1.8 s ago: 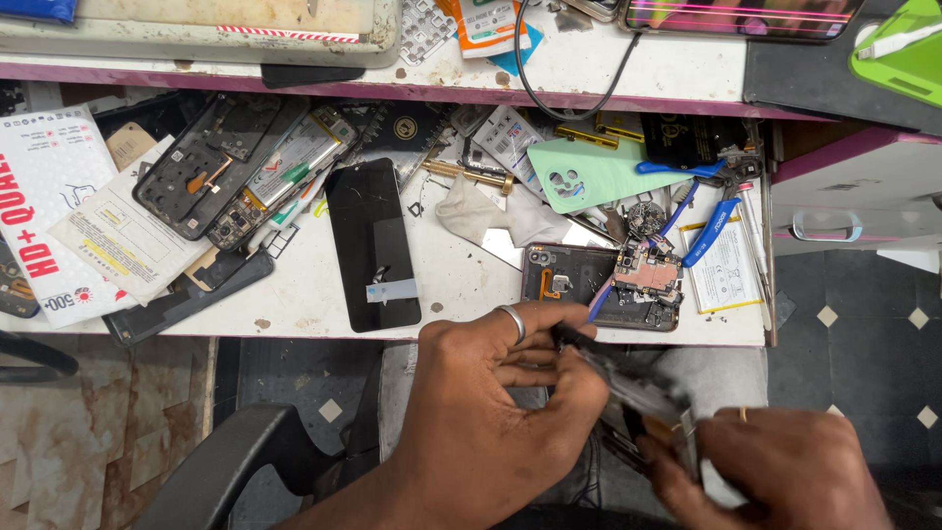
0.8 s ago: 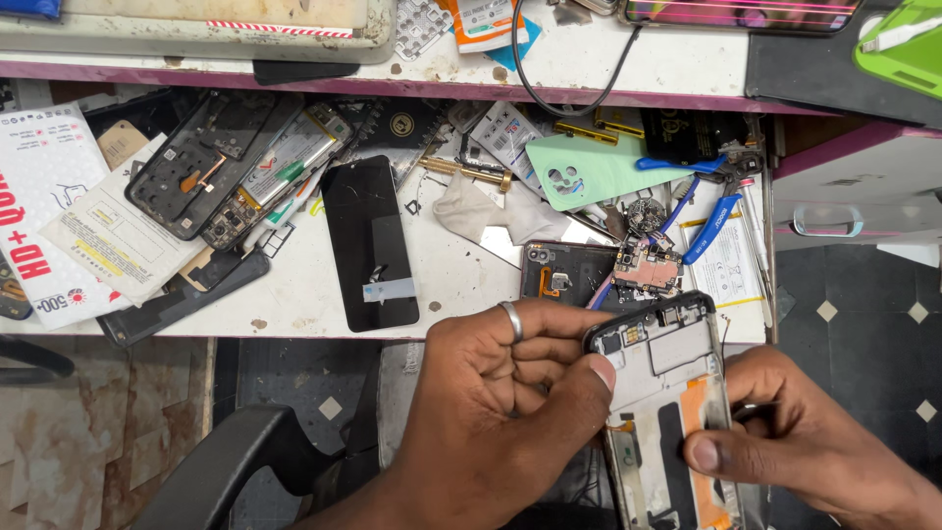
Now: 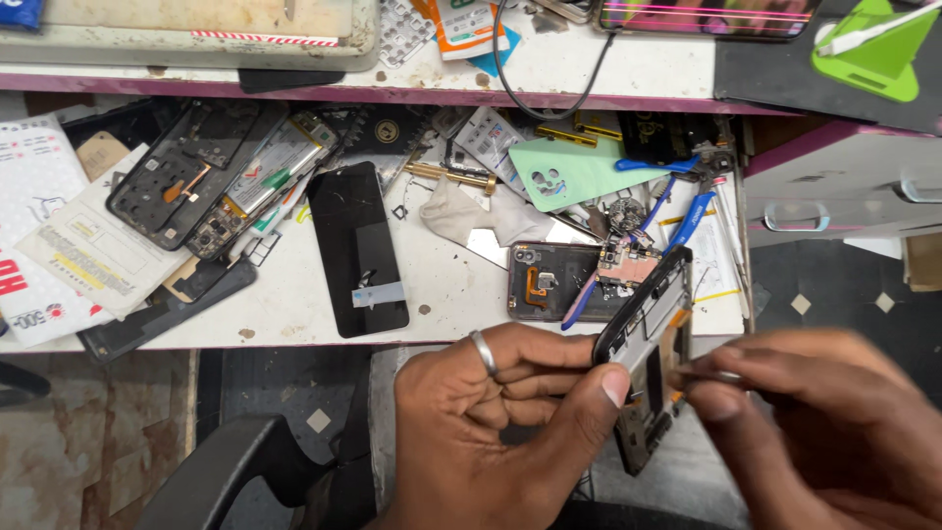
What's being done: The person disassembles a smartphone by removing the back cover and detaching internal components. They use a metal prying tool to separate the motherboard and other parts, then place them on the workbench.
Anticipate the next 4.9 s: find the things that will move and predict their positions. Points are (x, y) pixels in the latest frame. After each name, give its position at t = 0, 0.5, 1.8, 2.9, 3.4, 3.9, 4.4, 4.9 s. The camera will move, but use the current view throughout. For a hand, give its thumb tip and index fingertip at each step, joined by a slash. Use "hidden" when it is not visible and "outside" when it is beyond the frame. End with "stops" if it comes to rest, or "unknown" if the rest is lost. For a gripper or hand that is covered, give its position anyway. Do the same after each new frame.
smartphone mid-frame with green board and orange flex cable: (652, 361) (654, 346) (649, 339) (668, 374) (661, 395) (661, 395) (665, 394) (664, 422)
thin flat metal prying tool: (706, 377) (668, 388) (653, 392) (657, 389) (658, 371) (656, 374) (659, 378) (821, 350)
left hand: (609, 384)/(602, 363) (626, 402)/(615, 383) (612, 402)/(615, 381) (622, 414)/(613, 384) (607, 410)/(606, 376) (607, 413)/(608, 385) (613, 414)/(611, 385) (581, 360)/(578, 339)
right hand: (711, 381)/(744, 352) (659, 398)/(686, 368) (632, 407)/(676, 386) (650, 423)/(688, 381) (679, 384)/(690, 365) (689, 386)/(690, 366) (690, 383)/(693, 364) (866, 327)/(834, 319)

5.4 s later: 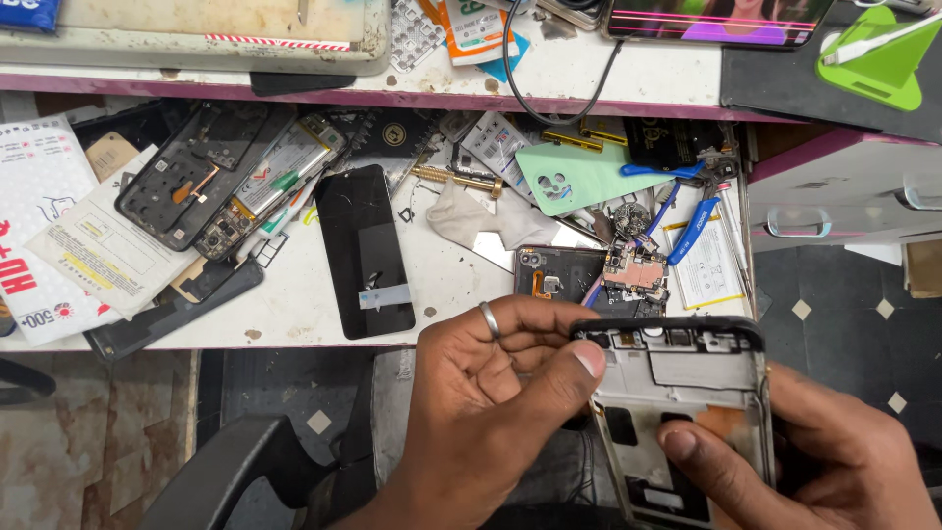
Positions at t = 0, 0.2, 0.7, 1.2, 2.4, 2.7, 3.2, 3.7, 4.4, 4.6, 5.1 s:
smartphone mid-frame with green board and orange flex cable: (681, 420) (684, 431) (756, 381) (698, 371) (636, 283) (692, 291) (681, 364) (626, 409) (615, 417) stops
left hand: (591, 355)/(595, 329) (594, 371)/(601, 344) (636, 424)/(661, 389) (625, 391)/(601, 365) (526, 316)/(533, 323) (586, 381)/(583, 387) (667, 445)/(622, 348) (588, 360)/(579, 283) (578, 372)/(604, 304) (574, 377)/(603, 314) (554, 390)/(611, 317)
right hand: (676, 437)/(679, 373) (685, 454)/(690, 396) (763, 455)/(774, 382) (713, 413)/(718, 373) (748, 307)/(732, 317) (783, 299)/(751, 292) (739, 335)/(721, 315) (654, 413)/(658, 391) (625, 416)/(642, 416) (627, 421)/(649, 421) (621, 426)/(652, 426)

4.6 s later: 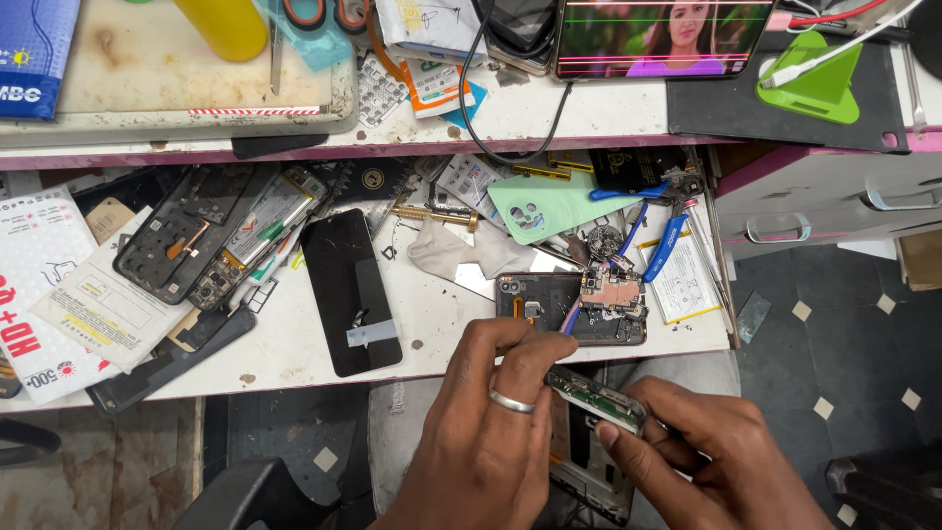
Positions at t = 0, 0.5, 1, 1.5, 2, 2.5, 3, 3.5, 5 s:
smartphone mid-frame with green board and orange flex cable: (592, 439) (591, 440) (591, 434) (587, 435) (606, 442) (593, 435) (583, 427) (576, 422) (574, 416)
left hand: (546, 401)/(564, 341) (531, 415)/(573, 343) (547, 419)/(571, 365) (559, 416)/(561, 408) (567, 440)/(579, 401) (540, 389)/(550, 356) (551, 400)/(552, 371) (559, 413)/(548, 372) (530, 394)/(548, 373)
right hand: (612, 439)/(634, 438) (607, 445)/(636, 443) (607, 449)/(624, 443) (608, 434)/(610, 430) (611, 452)/(624, 449) (611, 434)/(632, 433) (585, 443)/(609, 450) (587, 435)/(603, 437) (587, 427)/(593, 416)

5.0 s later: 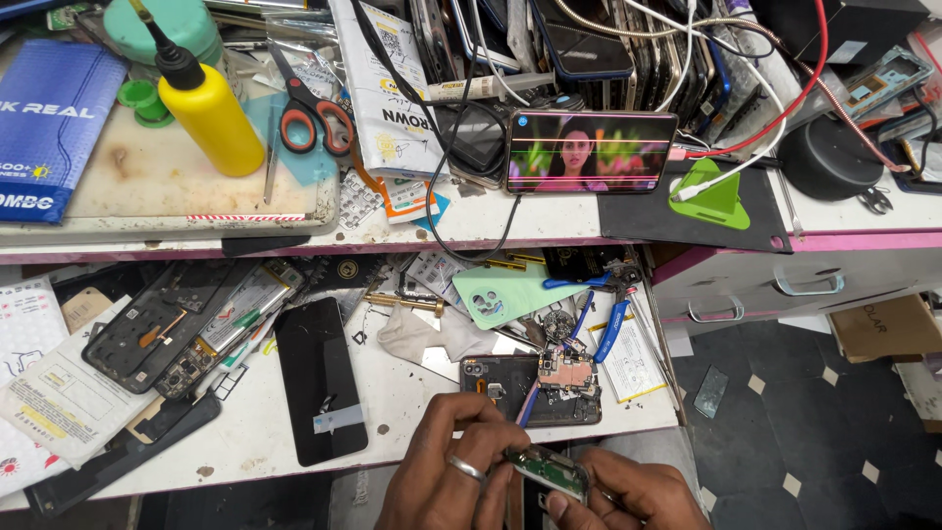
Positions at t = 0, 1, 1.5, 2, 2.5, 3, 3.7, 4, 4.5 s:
smartphone mid-frame with green board and orange flex cable: (545, 486) (540, 495) (539, 503) (545, 502) (553, 499) (566, 502) (567, 504) (570, 502) outside
left hand: (503, 466)/(517, 445) (493, 470)/(518, 441) (492, 468)/(525, 444) (518, 470)/(528, 442) (512, 477)/(540, 428) (511, 458)/(506, 405) (520, 463)/(518, 440) (523, 466)/(521, 437) (545, 498)/(536, 450)
right hand: (559, 498)/(565, 486) (560, 508)/(576, 499) (553, 523)/(585, 516) (556, 520)/(592, 515) (576, 514)/(597, 522) (592, 462)/(589, 469) (660, 404)/(652, 358) (657, 452)/(650, 428) (583, 493)/(594, 479)

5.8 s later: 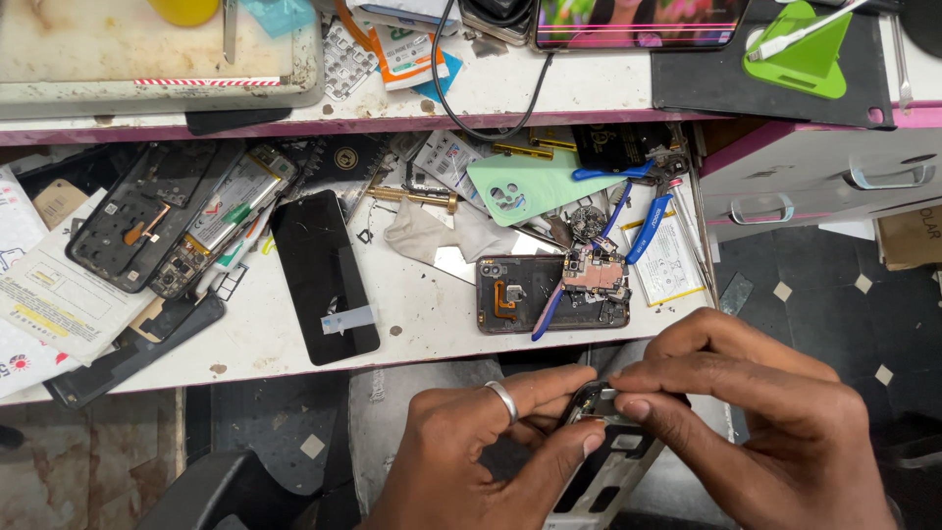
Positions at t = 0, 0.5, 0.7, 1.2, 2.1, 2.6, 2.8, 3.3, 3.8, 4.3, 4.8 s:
smartphone mid-frame with green board and orange flex cable: (603, 456) (595, 453) (598, 443) (602, 417) (628, 410) (625, 408) (626, 409) (624, 407) (624, 404) (623, 418) (621, 416)
thin flat metal prying tool: hidden (623, 389) (609, 399) (599, 409) (610, 401) (605, 399) (604, 398) (604, 396) (612, 405) (605, 398) (604, 394)
left hand: (588, 442)/(584, 375) (583, 435)/(574, 371) (586, 433)/(579, 395) (578, 427)/(571, 414) (590, 427)/(576, 405) (580, 420)/(572, 402) (582, 421)/(572, 406) (582, 421)/(572, 406) (588, 423)/(574, 414) (583, 424)/(578, 412) (584, 420)/(576, 407)
right hand: (635, 411)/(620, 386) (638, 402)/(642, 378) (624, 401)/(634, 383) (610, 427)/(624, 402) (626, 410)/(643, 391) (634, 412)/(639, 391) (636, 411)/(641, 387) (633, 405)/(641, 378) (625, 412)/(648, 387) (639, 410)/(642, 390) (641, 400)/(648, 376)

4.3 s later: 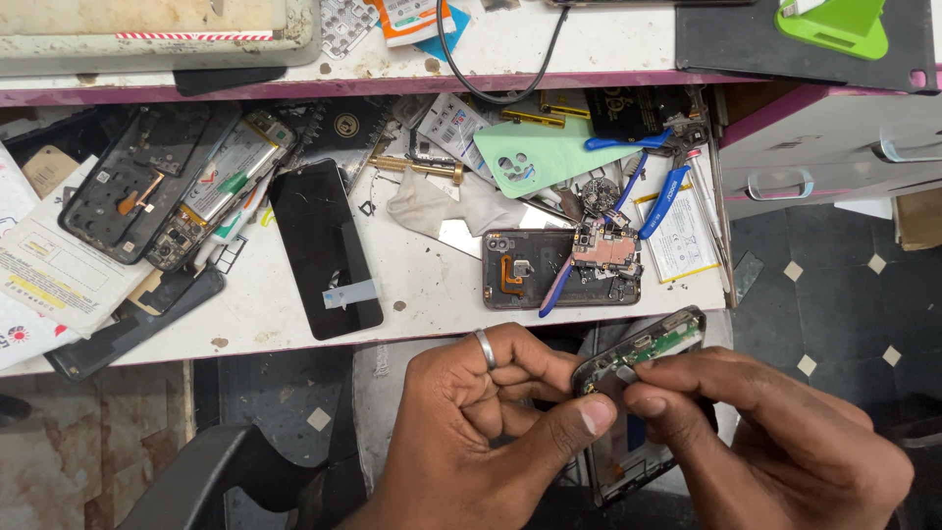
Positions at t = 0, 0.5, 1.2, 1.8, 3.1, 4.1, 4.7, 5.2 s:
smartphone mid-frame with green board and orange flex cable: (639, 402) (637, 400) (630, 422) (711, 306) (616, 389) (594, 399) (604, 392) (608, 396)
left hand: (595, 407)/(589, 395) (596, 403)/(588, 389) (568, 358)/(563, 323) (594, 412)/(576, 335) (494, 363)/(474, 349) (539, 343)/(535, 311) (541, 346)/(530, 344) (530, 336)/(522, 332)
right hand: (653, 393)/(657, 372) (655, 382)/(663, 358) (668, 388)/(643, 356) (831, 257)/(751, 239) (661, 325)/(620, 321) (627, 359)/(604, 347) (607, 371)/(594, 355) (632, 353)/(607, 349)

